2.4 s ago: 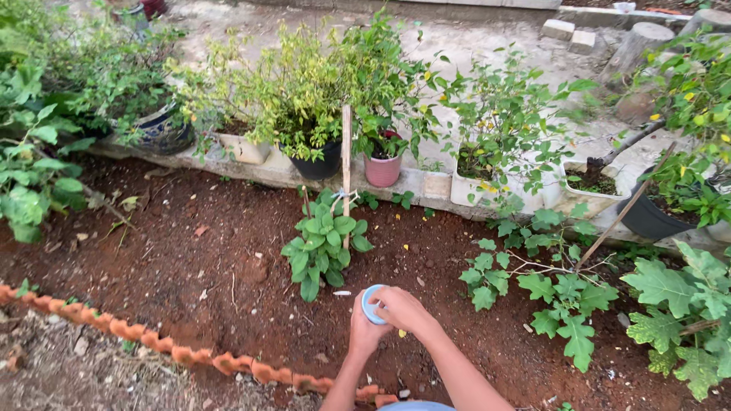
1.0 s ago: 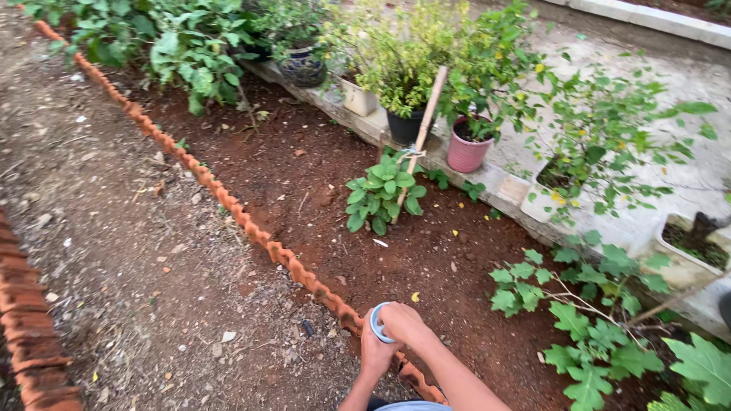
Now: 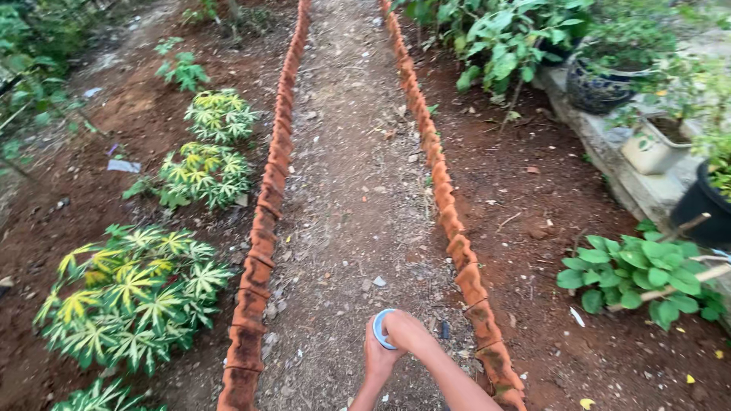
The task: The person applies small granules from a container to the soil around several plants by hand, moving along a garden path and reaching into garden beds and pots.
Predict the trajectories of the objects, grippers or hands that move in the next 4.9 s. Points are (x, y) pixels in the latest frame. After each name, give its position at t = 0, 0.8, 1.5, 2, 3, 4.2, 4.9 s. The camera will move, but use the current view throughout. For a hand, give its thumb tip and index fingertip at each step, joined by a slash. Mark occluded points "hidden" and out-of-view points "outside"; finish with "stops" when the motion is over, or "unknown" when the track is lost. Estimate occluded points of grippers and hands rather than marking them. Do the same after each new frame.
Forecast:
small light blue cup of white granules: (387, 329) (369, 291) (450, 271) (507, 311) (573, 349) (598, 319) (593, 314)
left hand: (411, 345)/(380, 315) (392, 301)/(367, 281) (456, 292)/(454, 263) (501, 331)/(516, 300) (565, 370)/(583, 340) (602, 343)/(617, 303) (599, 337)/(603, 303)
right hand: (392, 338)/(384, 333) (370, 299)/(367, 296) (446, 272)/(446, 269) (516, 304)/(516, 305) outside (709, 401)/(722, 396) (702, 365)/(693, 356)

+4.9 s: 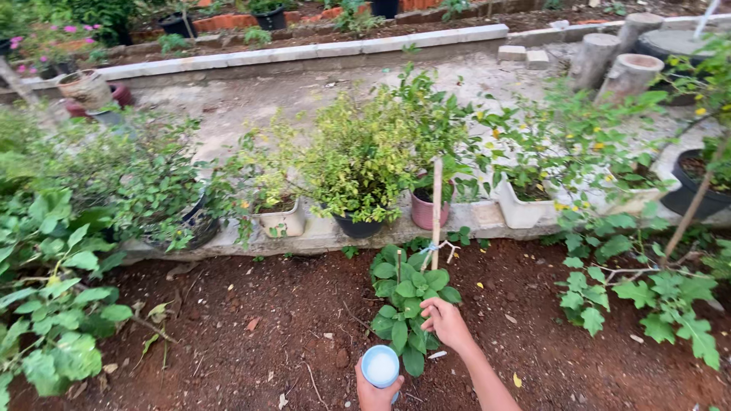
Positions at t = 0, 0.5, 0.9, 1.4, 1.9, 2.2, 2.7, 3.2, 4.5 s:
small light blue cup of white granules: (380, 368) (353, 388) (340, 386) (347, 390) (373, 408) outside outside outside outside
left hand: (403, 375)/(371, 351) (376, 393)/(340, 375) (363, 396)/(331, 374) (374, 397)/(341, 373) outside/(363, 394) outside outside outside outside
right hand: (430, 308)/(422, 307) (379, 342)/(376, 332) (343, 386)/(338, 379) (354, 399)/(344, 394) outside outside outside outside outside

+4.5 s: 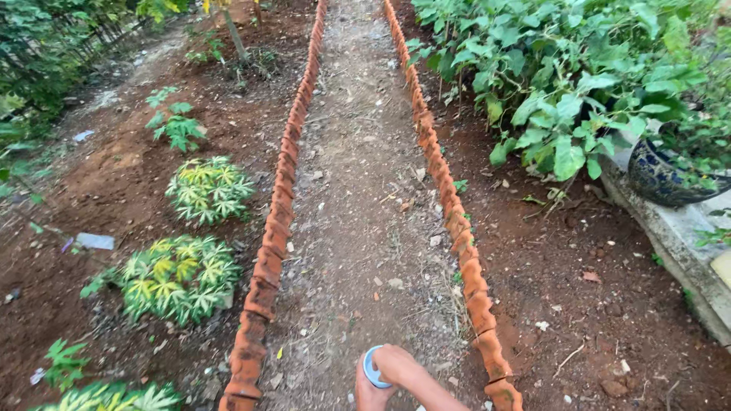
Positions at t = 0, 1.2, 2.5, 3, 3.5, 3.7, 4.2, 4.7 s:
small light blue cup of white granules: (377, 366) (514, 343) (604, 370) (610, 338) (603, 327) (596, 321) (584, 304) (571, 294)
left hand: (405, 378)/(371, 343) (517, 370)/(530, 337) (604, 396)/(626, 358) (609, 359)/(634, 331) (603, 348)/(622, 321) (597, 342)/(613, 309) (583, 324)/(594, 292) (571, 314)/(573, 280)
right hand: (386, 376)/(377, 370) (513, 342)/(512, 337) outside outside outside (715, 388)/(728, 393) (707, 368)/(712, 366) (691, 346)/(687, 341)

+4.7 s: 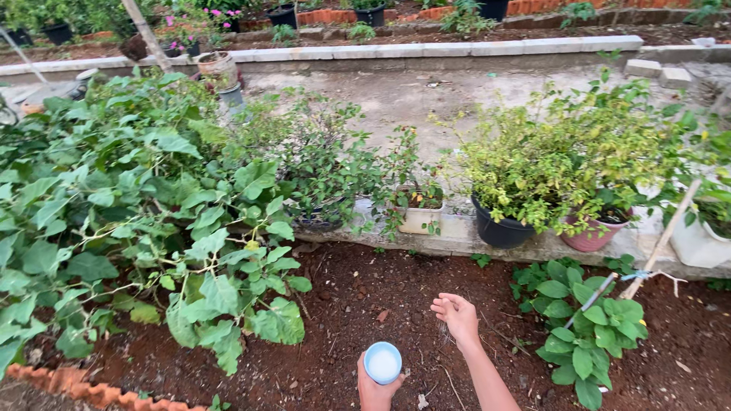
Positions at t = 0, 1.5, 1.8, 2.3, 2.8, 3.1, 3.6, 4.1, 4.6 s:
small light blue cup of white granules: (383, 363) (341, 393) (343, 397) outside outside outside outside outside outside
left hand: (402, 377)/(369, 349) (364, 394)/(329, 385) (362, 396)/(328, 386) outside outside outside outside outside outside
right hand: (446, 299)/(440, 296) (325, 375)/(322, 370) outside/(337, 410) outside outside outside outside outside outside

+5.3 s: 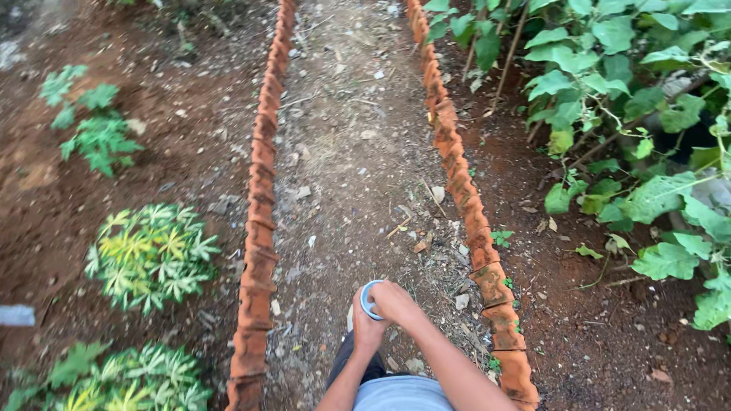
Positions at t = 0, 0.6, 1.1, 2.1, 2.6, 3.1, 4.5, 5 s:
small light blue cup of white granules: (373, 300) (413, 306) (464, 309) (552, 255) (560, 215) (563, 212) (580, 198) (567, 198)
left hand: (396, 314)/(368, 286) (427, 326)/(413, 292) (475, 332)/(463, 292) (552, 275)/(561, 250) (558, 233)/(568, 206) (565, 227)/(581, 203) (575, 213)/(589, 191) (563, 206)/(572, 190)
right hand: (378, 309)/(374, 303) (407, 304)/(407, 302) (461, 297)/(458, 305) (587, 257)/(581, 254) (617, 218)/(602, 213) (660, 223)/(641, 226) (573, 194)/(574, 193) (552, 192)/(560, 194)

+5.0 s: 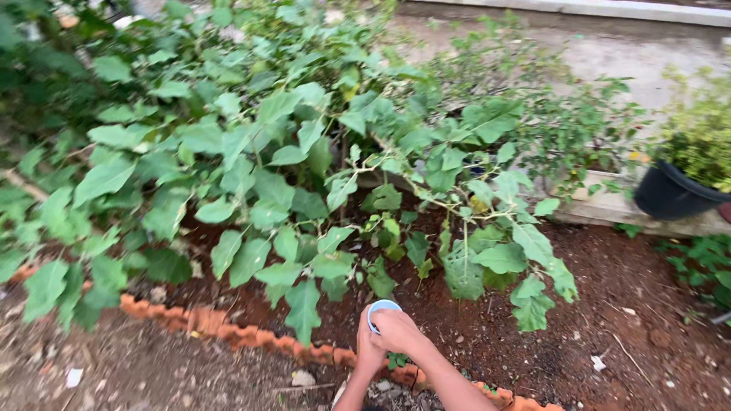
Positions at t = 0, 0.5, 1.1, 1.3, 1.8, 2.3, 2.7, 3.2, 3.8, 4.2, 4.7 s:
small light blue cup of white granules: (383, 317) (402, 352) outside outside outside outside outside outside outside outside outside
left hand: (391, 329)/(376, 305) (414, 363)/(389, 337) outside/(410, 400) outside outside outside outside outside outside outside outside
right hand: (375, 338)/(379, 328) (405, 377)/(403, 367) outside outside outside outside outside outside outside outside outside

